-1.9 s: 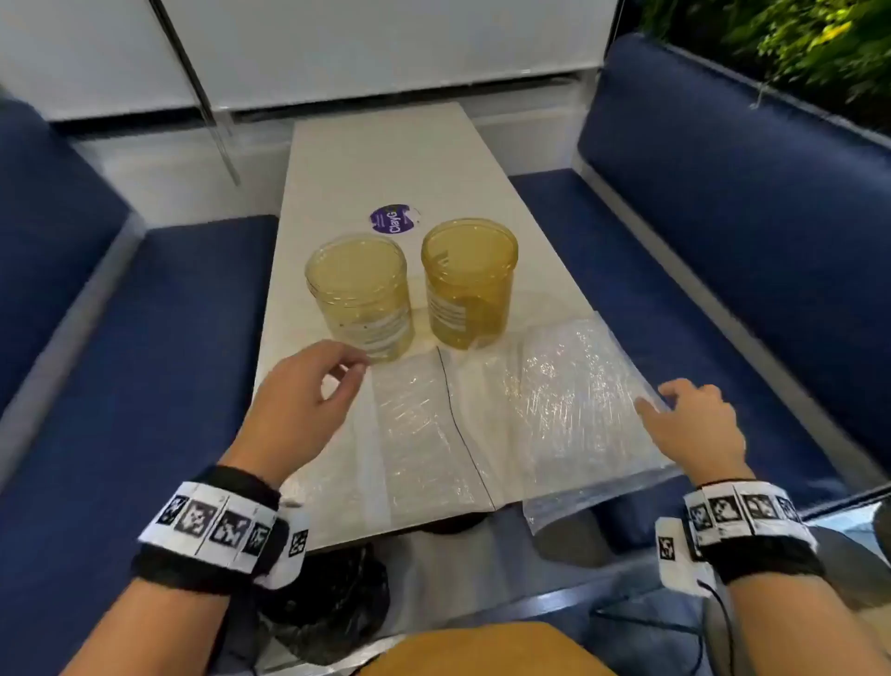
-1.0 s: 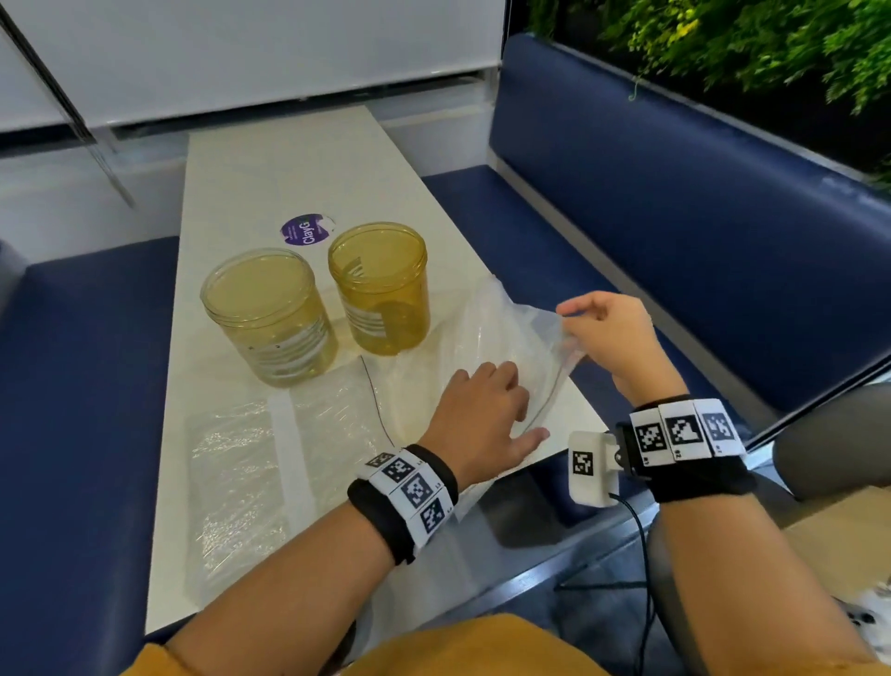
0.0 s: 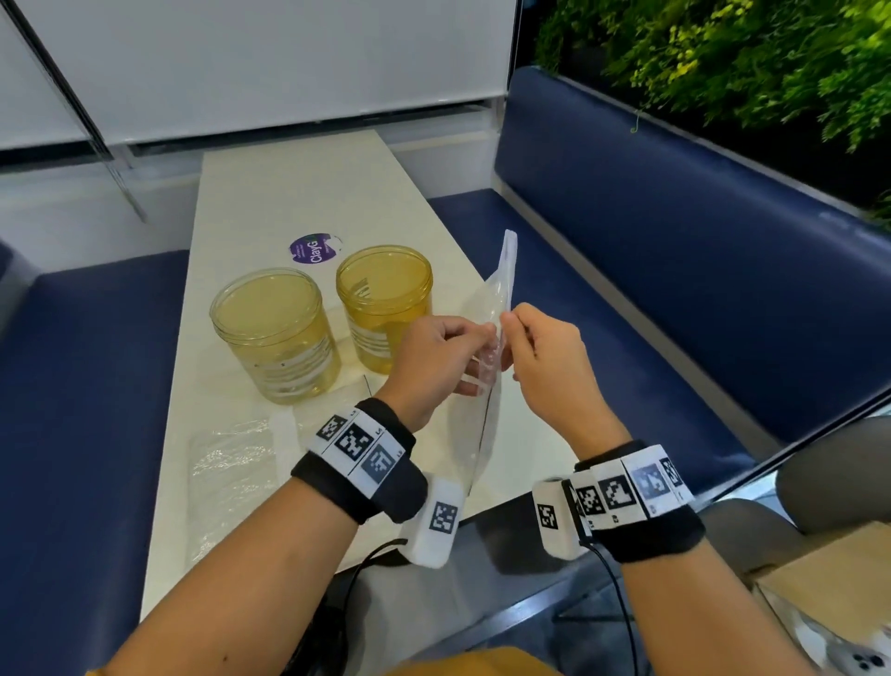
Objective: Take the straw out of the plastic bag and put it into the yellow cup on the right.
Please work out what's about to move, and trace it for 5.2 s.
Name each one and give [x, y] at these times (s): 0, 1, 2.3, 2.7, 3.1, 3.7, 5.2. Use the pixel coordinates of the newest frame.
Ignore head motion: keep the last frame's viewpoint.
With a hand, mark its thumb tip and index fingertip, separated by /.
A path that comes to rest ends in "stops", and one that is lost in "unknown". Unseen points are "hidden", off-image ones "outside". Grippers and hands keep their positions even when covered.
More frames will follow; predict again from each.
clear plastic zip bag: [483, 369] [478, 363] [508, 388] [490, 391] [462, 397] [444, 423] [501, 395]
thin bunch of wrapped straws: hidden hidden hidden [472, 230] [427, 121] [391, 256] [383, 289]
left hand: [491, 326]/[499, 349] [407, 319]/[454, 294] [519, 374]/[500, 291] [474, 284]/[478, 297] [454, 319]/[433, 303] [395, 364]/[418, 336] [515, 374]/[495, 294]
right hand: [506, 314]/[505, 347] [587, 333]/[583, 321] [525, 314]/[524, 310] [448, 213]/[469, 214] [413, 76]/[422, 123] [384, 252]/[406, 221] [513, 329]/[515, 318]

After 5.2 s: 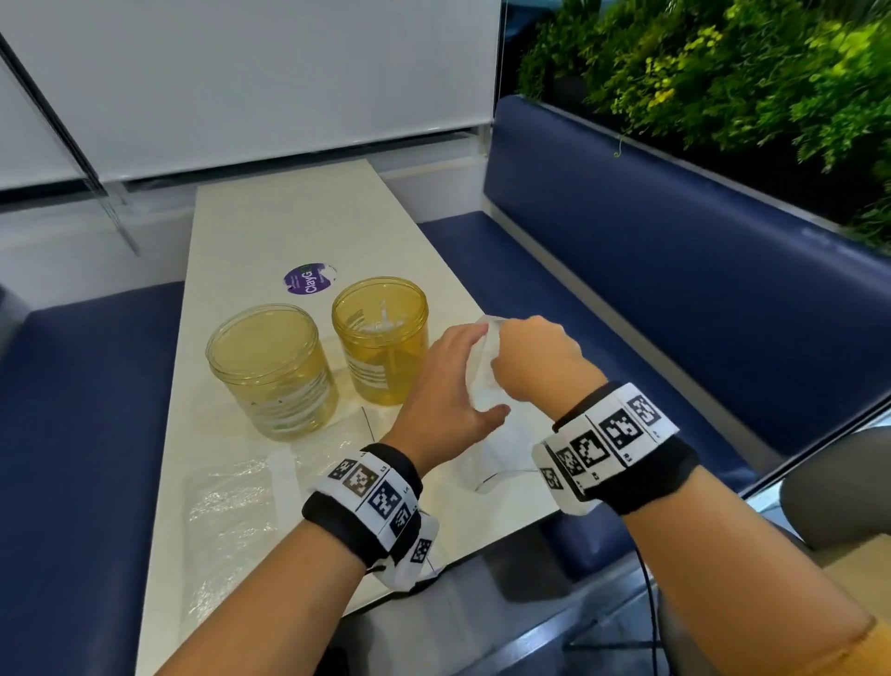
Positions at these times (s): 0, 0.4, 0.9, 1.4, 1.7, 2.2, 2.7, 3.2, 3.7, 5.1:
clear plastic zip bag: [501, 425] [501, 426] [479, 438] [453, 454] [434, 469] [470, 426] [497, 417] [504, 407] [508, 417] [458, 439]
bunch of wrapped straws: hidden [481, 328] [431, 299] [359, 139] [373, 283] [376, 317] stops
left hand: [514, 406]/[491, 327] [510, 347]/[490, 336] [463, 341]/[461, 325] [430, 381]/[423, 368] [408, 398]/[415, 381] [432, 368]/[441, 338] [478, 375]/[486, 307] [479, 387]/[485, 324] [524, 381]/[485, 324] [420, 319]/[419, 333]
right hand: [510, 361]/[512, 348] [454, 306]/[483, 301] [410, 312]/[446, 321] [344, 116]/[377, 147] [350, 271]/[387, 259] [411, 251]/[431, 252] [486, 379]/[505, 379] [523, 403]/[521, 405] [510, 333]/[502, 324] [360, 263]/[395, 292]

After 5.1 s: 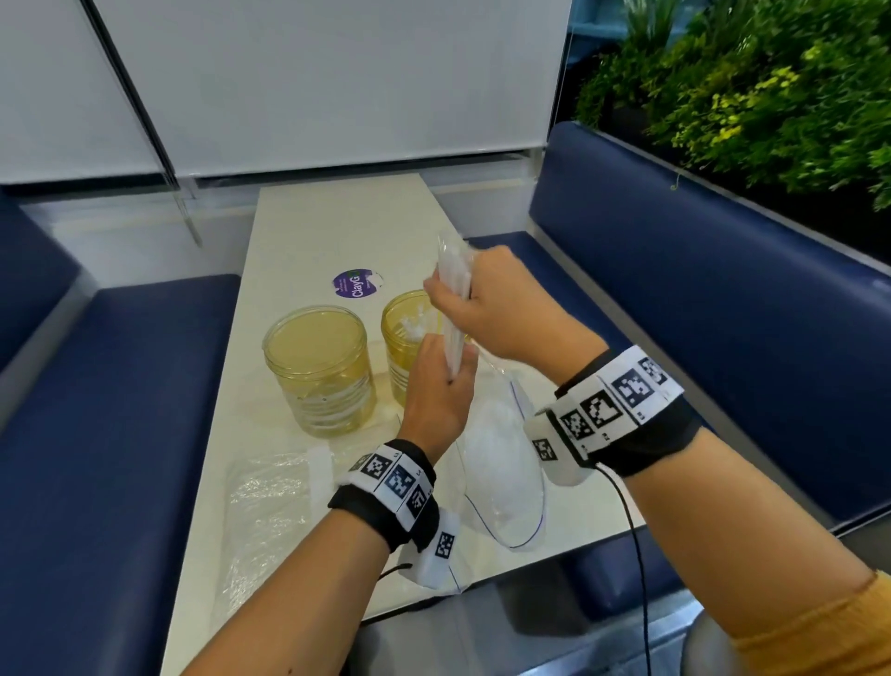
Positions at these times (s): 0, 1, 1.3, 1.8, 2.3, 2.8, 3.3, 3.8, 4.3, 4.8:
clear plastic zip bag: [498, 457] [465, 483] [464, 484] [494, 453] [539, 443] [544, 429] [563, 453] [534, 463] [507, 462] [464, 487]
bunch of wrapped straws: [454, 309] [429, 245] [429, 306] hidden hidden hidden hidden hidden hidden hidden
bunch of wrapped straws: hidden hidden hidden hidden hidden hidden hidden [526, 321] [477, 244] [428, 271]
left hand: [473, 335]/[468, 348] [421, 393]/[441, 379] [422, 389]/[441, 376] [464, 391]/[487, 336] [518, 393]/[545, 335] [514, 396]/[549, 348] [558, 425]/[549, 351] [529, 340]/[519, 353] [502, 363]/[482, 361] [438, 405]/[452, 374]
right hand: [426, 276]/[457, 307] [406, 233]/[432, 245] [407, 295]/[431, 250] [451, 244]/[454, 254] [518, 421]/[535, 424] [542, 441]/[547, 447] [562, 395]/[555, 378] [502, 258]/[517, 271] [459, 177]/[459, 221] [412, 241]/[439, 270]

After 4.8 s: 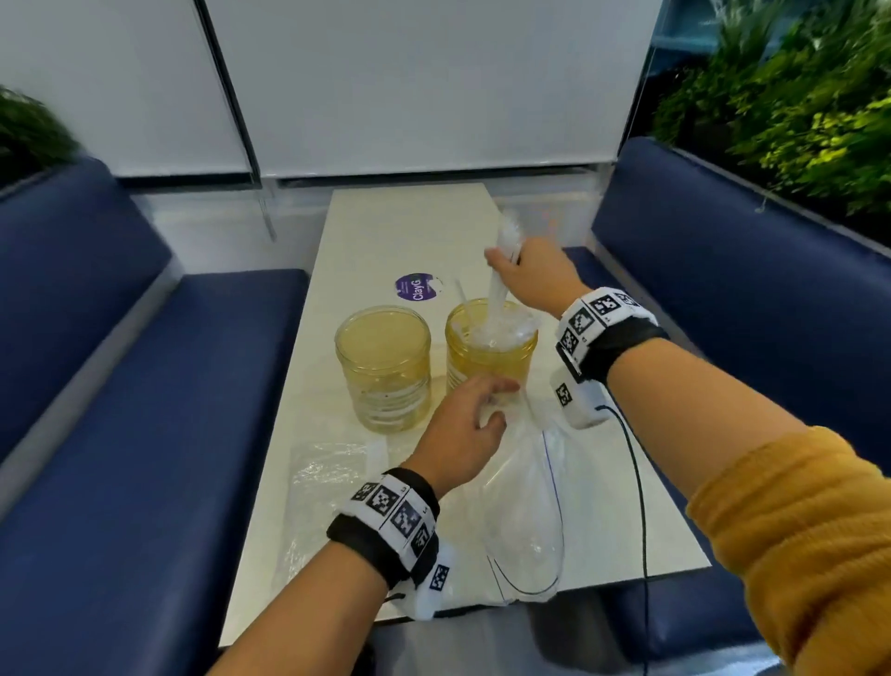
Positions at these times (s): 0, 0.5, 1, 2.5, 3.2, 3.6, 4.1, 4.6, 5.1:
clear plastic zip bag: [521, 499] [541, 485] [615, 476] [599, 478] [572, 470] [549, 496] [520, 496] [524, 496] [544, 475]
bunch of wrapped straws: [501, 282] [498, 315] [498, 315] [498, 315] hidden hidden hidden hidden hidden
bunch of wrapped straws: hidden hidden hidden [608, 358] [548, 321] [570, 127] [498, 306] [495, 322] hidden
left hand: [500, 414]/[516, 385] [517, 409]/[542, 363] [569, 392]/[611, 351] [600, 369]/[580, 379] [570, 361]/[561, 360] [533, 405]/[531, 394] [500, 405]/[516, 396] [510, 400]/[521, 391] [515, 421]/[537, 365]
right hand: [487, 251]/[511, 281] [505, 268]/[525, 231] [613, 410]/[620, 415] [586, 264]/[616, 313] [522, 304]/[556, 335] [548, 77]/[565, 138] [469, 291]/[505, 275] [472, 275]/[485, 284] [491, 257]/[492, 262]

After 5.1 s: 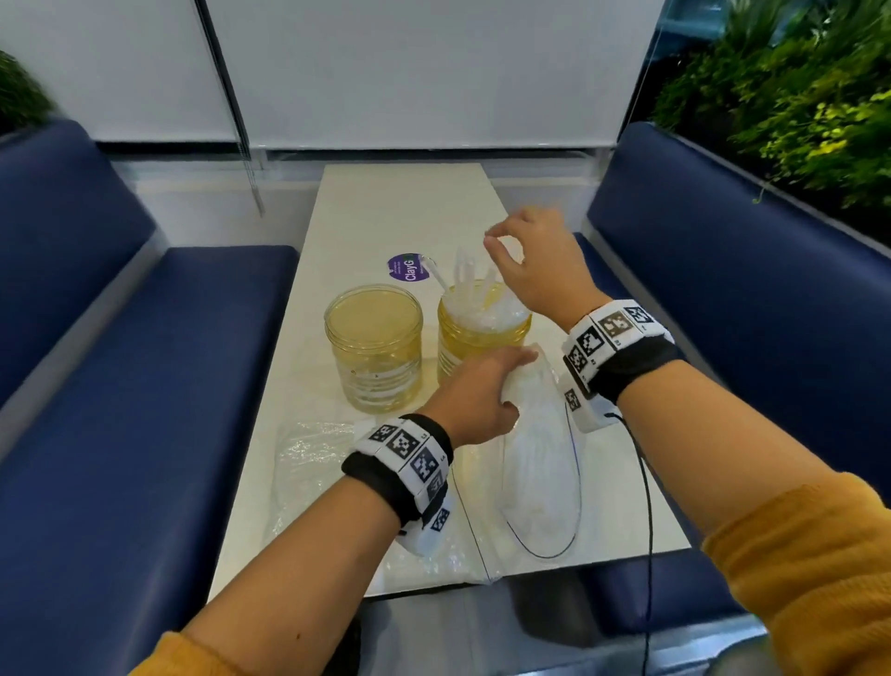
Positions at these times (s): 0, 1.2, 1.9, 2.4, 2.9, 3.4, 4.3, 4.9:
clear plastic zip bag: [536, 460] [606, 440] [601, 466] [579, 456] [552, 457] [519, 470] [553, 444] [618, 434]
bunch of wrapped straws: hidden hidden [602, 354] [560, 303] [608, 118] [495, 280] [492, 302] hidden
left hand: [508, 405]/[533, 349] [574, 398]/[602, 357] [591, 361]/[585, 356] [572, 330]/[578, 321] [541, 372]/[529, 353] [514, 378]/[510, 355] [513, 383]/[535, 342] [578, 404]/[615, 355]
right hand: [490, 237]/[491, 243] [609, 456]/[610, 466] [581, 316]/[600, 313] [530, 299]/[563, 321] [607, 45]/[605, 131] [476, 257]/[509, 254] [530, 235]/[545, 259] [571, 451]/[585, 457]

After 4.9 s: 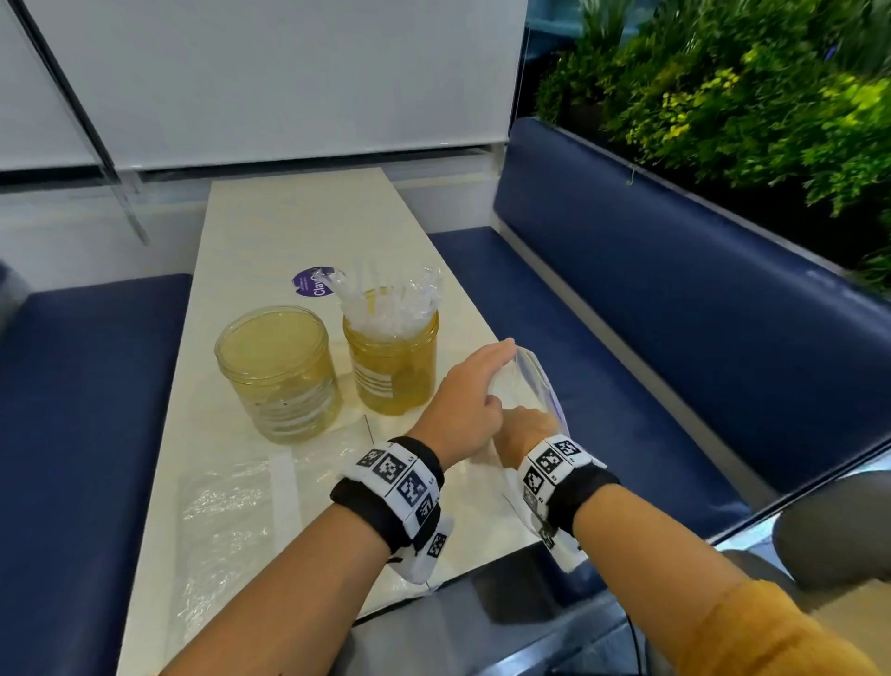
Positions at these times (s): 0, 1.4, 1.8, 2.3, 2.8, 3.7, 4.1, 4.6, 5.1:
clear plastic zip bag: [526, 418] [518, 461] [498, 452] [479, 451] [447, 466] [439, 469] [497, 434] [512, 419] [509, 449]
bunch of wrapped straws: hidden [475, 342] [444, 313] [421, 67] [390, 281] [382, 310] hidden hidden hidden
left hand: [486, 396]/[513, 343] [487, 349]/[484, 365] [465, 336]/[472, 352] [449, 397]/[438, 371] [421, 401]/[414, 373] [409, 394]/[416, 367] [443, 388]/[447, 348] [476, 410]/[493, 351] [480, 430]/[511, 373]
right hand: [491, 441]/[506, 444] [438, 264]/[430, 285] [414, 306]/[459, 331] [413, 2]/[442, 95] [375, 261]/[405, 268] [362, 251]/[362, 217] [420, 257]/[422, 258] [463, 450]/[507, 445] [503, 456]/[505, 456]

